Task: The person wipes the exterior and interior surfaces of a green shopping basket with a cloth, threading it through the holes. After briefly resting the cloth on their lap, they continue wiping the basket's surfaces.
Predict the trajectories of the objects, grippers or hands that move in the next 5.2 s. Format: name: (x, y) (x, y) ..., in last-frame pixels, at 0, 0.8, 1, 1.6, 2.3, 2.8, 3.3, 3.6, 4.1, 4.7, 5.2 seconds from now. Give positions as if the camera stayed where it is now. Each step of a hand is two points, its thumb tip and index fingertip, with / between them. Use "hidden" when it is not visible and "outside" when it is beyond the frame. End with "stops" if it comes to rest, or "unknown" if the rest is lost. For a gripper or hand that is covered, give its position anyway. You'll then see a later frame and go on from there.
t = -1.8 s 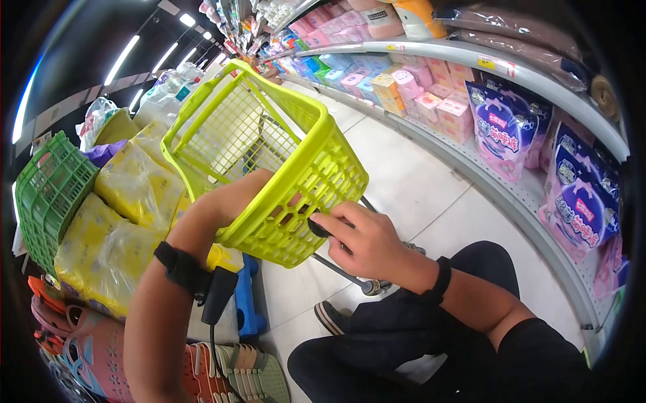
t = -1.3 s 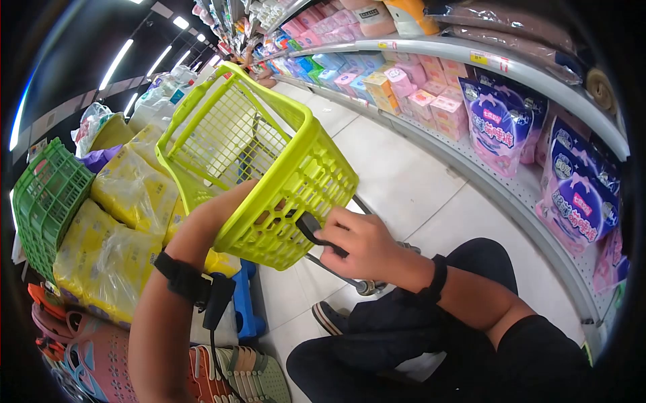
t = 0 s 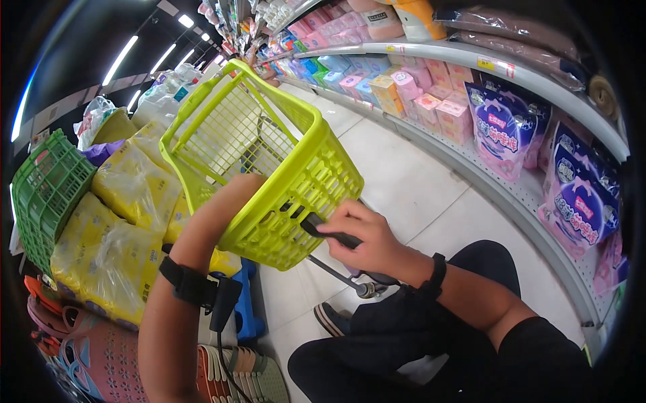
lime green shopping basket cart: (268, 163) (258, 183) (254, 186) (264, 179) (264, 179) (264, 179) (262, 192) (245, 198) (267, 165) stops
gray and purple cloth: (335, 234) (348, 224) (318, 249) (328, 256) (341, 267) (348, 272) (325, 266) (310, 245) (301, 239) (303, 240) (309, 255)
left hand: (286, 202)/(293, 206) (240, 245)/(219, 220) (244, 251)/(220, 225) (318, 283)/(292, 263) (312, 280)/(304, 266) (282, 270)/(266, 262) (260, 263)/(239, 252) (251, 270)/(225, 254) (276, 216)/(286, 223) (280, 225)/(285, 224) (277, 221)/(275, 211)
right hand: (332, 240)/(325, 229) (370, 211)/(359, 202) (343, 245)/(316, 244) (353, 243)/(335, 241) (358, 273)/(332, 247) (334, 268)/(326, 247) (323, 255)/(316, 239) (322, 255)/(312, 242) (316, 255)/(303, 237) (317, 261)/(297, 232) (306, 270)/(308, 237)

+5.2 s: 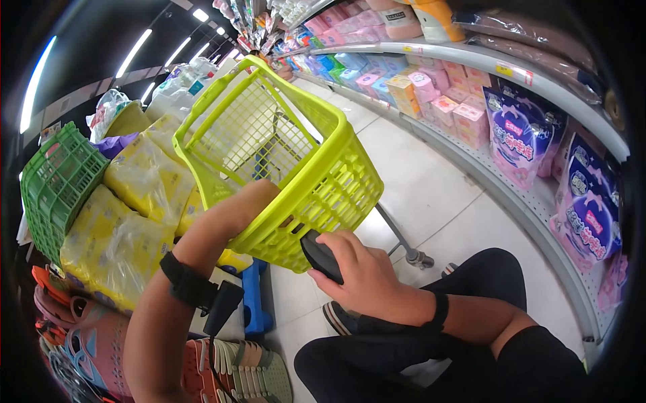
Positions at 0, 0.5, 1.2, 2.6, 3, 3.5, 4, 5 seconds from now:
gray and purple cloth: (323, 257) (325, 253) (319, 255) (375, 281) (372, 269) (370, 269) (370, 270) (373, 216)
left hand: (292, 221)/(290, 210) (301, 218)/(300, 212) (293, 215)/(291, 211) (227, 170)/(231, 164) (330, 282)/(312, 262) (352, 293)/(342, 266) (344, 268)/(331, 258) (273, 155)/(279, 164)
right hand: (319, 272)/(323, 240) (337, 265)/(328, 248) (328, 269)/(322, 257) (376, 270)/(356, 267) (389, 260)/(370, 248) (379, 255)/(358, 242) (363, 286)/(345, 260) (359, 217)/(362, 206)

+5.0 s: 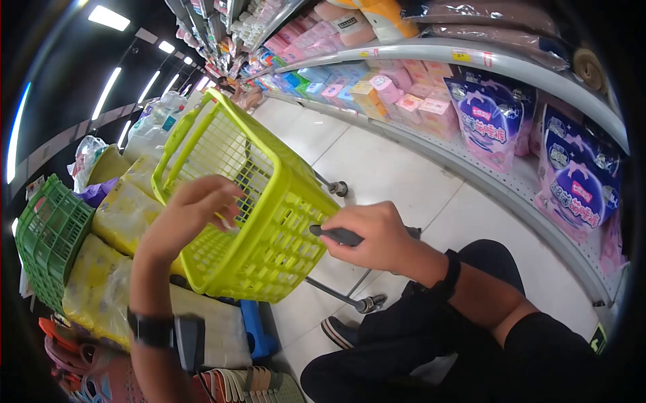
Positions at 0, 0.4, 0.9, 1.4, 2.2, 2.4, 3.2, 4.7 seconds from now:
gray and purple cloth: (341, 236) (324, 239) (327, 237) (327, 237) (334, 237) (330, 239) (390, 221) (305, 245)
left hand: (233, 195)/(241, 202) (291, 222)/(302, 220) (305, 201)/(309, 192) (296, 199)/(299, 190) (300, 193)/(303, 186) (294, 194)/(297, 188) (276, 226)/(287, 224) (281, 233)/(286, 227)
right hand: (328, 239)/(328, 228) (311, 237)/(316, 224) (322, 244)/(322, 222) (324, 241)/(322, 228) (334, 241)/(336, 232) (324, 240)/(325, 228) (385, 204)/(379, 194) (321, 260)/(292, 242)

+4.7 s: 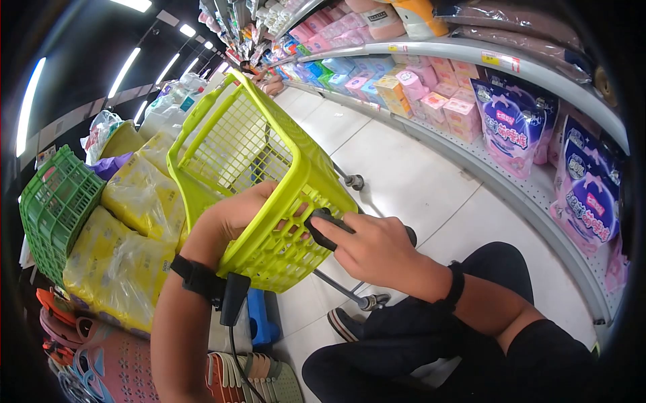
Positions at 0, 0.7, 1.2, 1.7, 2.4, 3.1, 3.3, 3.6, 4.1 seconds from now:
gray and purple cloth: (329, 228) (335, 229) (334, 224) (338, 226) (353, 216) (360, 223) (346, 227) (351, 233) (349, 223)
left hand: (305, 213)/(309, 208) (308, 210)/(311, 206) (307, 207)/(309, 204) (310, 201)/(310, 199) (304, 169)/(299, 166) (316, 176)/(313, 175) (304, 177)/(300, 175) (305, 188)/(299, 183) (297, 170)/(291, 170)
right hand: (343, 245)/(316, 223) (332, 245)/(340, 214) (338, 237)/(338, 215) (342, 235)/(340, 220) (343, 222)/(346, 204) (352, 227)/(353, 211) (340, 238)/(341, 221) (344, 244)/(345, 226) (345, 228)/(345, 211)

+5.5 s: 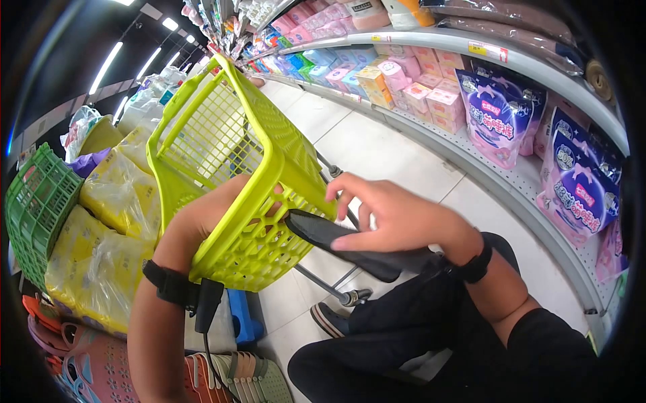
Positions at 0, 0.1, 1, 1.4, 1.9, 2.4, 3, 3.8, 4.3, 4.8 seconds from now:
gray and purple cloth: (343, 244) (328, 238) (339, 228) (342, 198) (358, 229) (346, 207) (347, 201) (355, 209) stops
left hand: (276, 214)/(283, 196) (277, 214)/(283, 196) (294, 194)/(303, 192) (298, 187)/(307, 190) (302, 176)/(312, 188) (300, 183)/(310, 193) (306, 181)/(313, 186) (305, 180)/(313, 183) (306, 184)/(311, 182) (322, 187)/(329, 184)
right hand: (342, 245)/(336, 203) (319, 252)/(320, 210) (325, 223)/(323, 210) (336, 208)/(327, 197) (350, 202)/(340, 186) (334, 205)/(334, 192) (339, 208)/(328, 193) (337, 201)/(338, 191) (334, 203)/(340, 191) (329, 217)/(344, 180)

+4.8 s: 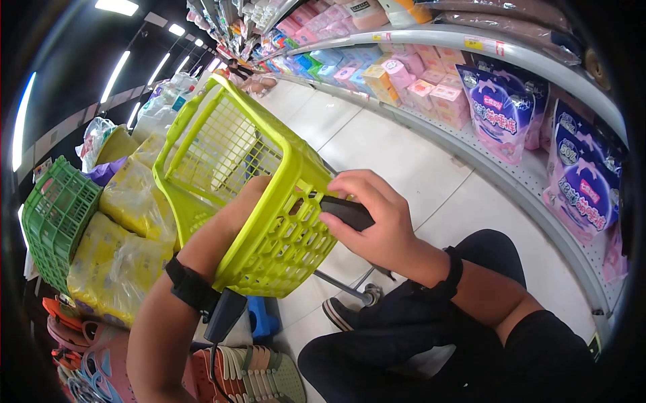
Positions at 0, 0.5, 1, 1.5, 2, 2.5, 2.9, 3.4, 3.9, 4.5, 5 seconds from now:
lime green shopping basket cart: (245, 186) (248, 187) (248, 190) (239, 200) (235, 204) (242, 199) (245, 189) (247, 187) (246, 185) (251, 183) (251, 183)
gray and purple cloth: (347, 213) (346, 223) (350, 225) (339, 206) (334, 209) (348, 206) (342, 211) (337, 216) (337, 206) (340, 211) (351, 218)
left hand: (316, 194)/(325, 190) (294, 195)/(301, 191) (300, 192)/(306, 189) (291, 185)/(290, 180) (290, 201)/(291, 195) (298, 192)/(297, 185) (297, 193)/(297, 186) (299, 198)/(303, 193) (294, 171)/(295, 168) (293, 191)/(297, 188) (293, 189)/(297, 186)
right hand: (325, 220)/(336, 187) (345, 242)/(355, 216) (335, 237)/(340, 220) (332, 221)/(332, 194) (330, 215)/(326, 203) (346, 210)/(345, 199) (338, 219)/(339, 206) (338, 226)/(338, 213) (340, 216)/(342, 203) (333, 216)/(331, 202) (360, 229)/(356, 220)

